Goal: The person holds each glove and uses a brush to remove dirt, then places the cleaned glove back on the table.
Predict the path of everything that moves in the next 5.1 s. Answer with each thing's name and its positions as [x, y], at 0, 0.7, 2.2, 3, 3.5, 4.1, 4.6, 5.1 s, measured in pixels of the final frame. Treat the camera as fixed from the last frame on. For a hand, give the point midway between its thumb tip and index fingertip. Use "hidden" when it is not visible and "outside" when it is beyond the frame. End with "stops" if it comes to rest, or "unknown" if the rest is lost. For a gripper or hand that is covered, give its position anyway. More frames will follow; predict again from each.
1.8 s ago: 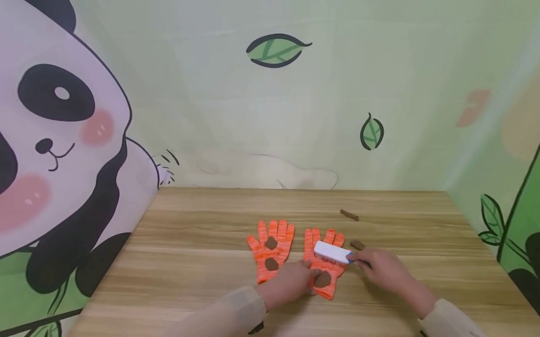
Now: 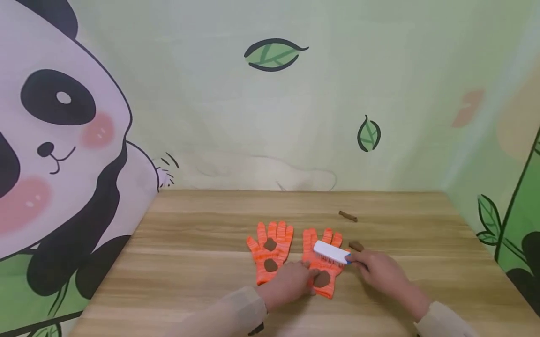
white brush with blue handle: [340, 256] [344, 242] [341, 251] [338, 256] [347, 244] [338, 255] [348, 243] [346, 244]
right hand: [340, 255] [342, 243] [341, 252] [339, 253] [342, 248] [339, 252] [343, 246] [343, 244]

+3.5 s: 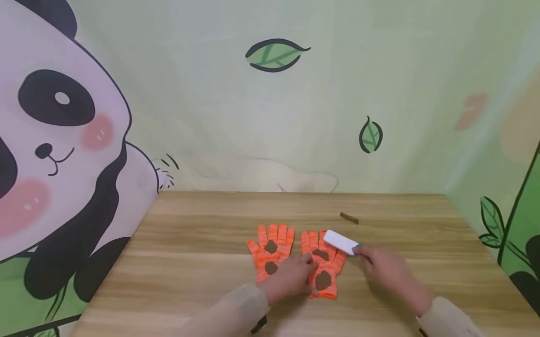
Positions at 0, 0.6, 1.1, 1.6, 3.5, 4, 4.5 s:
white brush with blue handle: [348, 246] [340, 257] [350, 246] [348, 246] hidden [364, 230] [349, 256]
brown dirt patch: [321, 254] [321, 254] [321, 254] [321, 254] hidden [340, 223] [343, 221]
left hand: [312, 270] [311, 271] [312, 271] [312, 270] [312, 270] [310, 264] [310, 281]

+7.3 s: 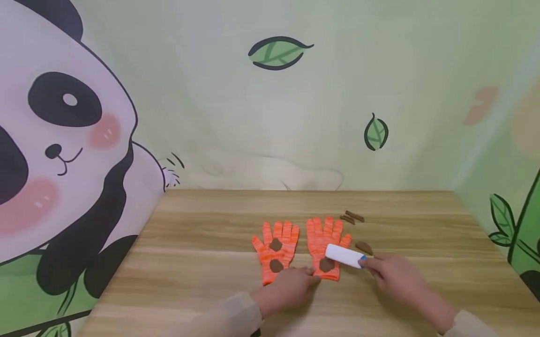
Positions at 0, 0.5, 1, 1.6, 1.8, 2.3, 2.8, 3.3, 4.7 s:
white brush with blue handle: [354, 258] [348, 267] [348, 271] [349, 275] [352, 262] [349, 274] [363, 261] [352, 263] [348, 275]

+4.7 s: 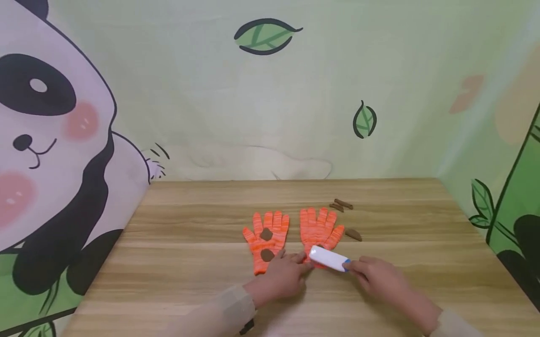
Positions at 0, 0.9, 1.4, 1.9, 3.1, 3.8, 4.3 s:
white brush with blue handle: [337, 262] [335, 258] [342, 247] [337, 257] [336, 261] [338, 250] [338, 249]

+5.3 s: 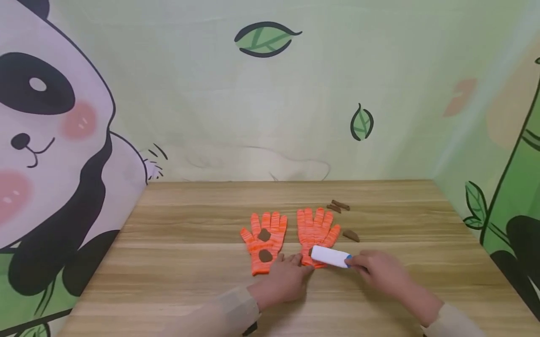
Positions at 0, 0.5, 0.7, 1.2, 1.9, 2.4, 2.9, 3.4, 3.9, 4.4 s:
white brush with blue handle: [339, 258] [338, 253] [338, 256] [343, 257] [342, 261] [348, 250] [349, 244] [345, 245] [344, 246] [374, 227]
right hand: [338, 257] [338, 257] [337, 256] [340, 258] [340, 259] [345, 254] [342, 248] [343, 249] [346, 248] [369, 232]

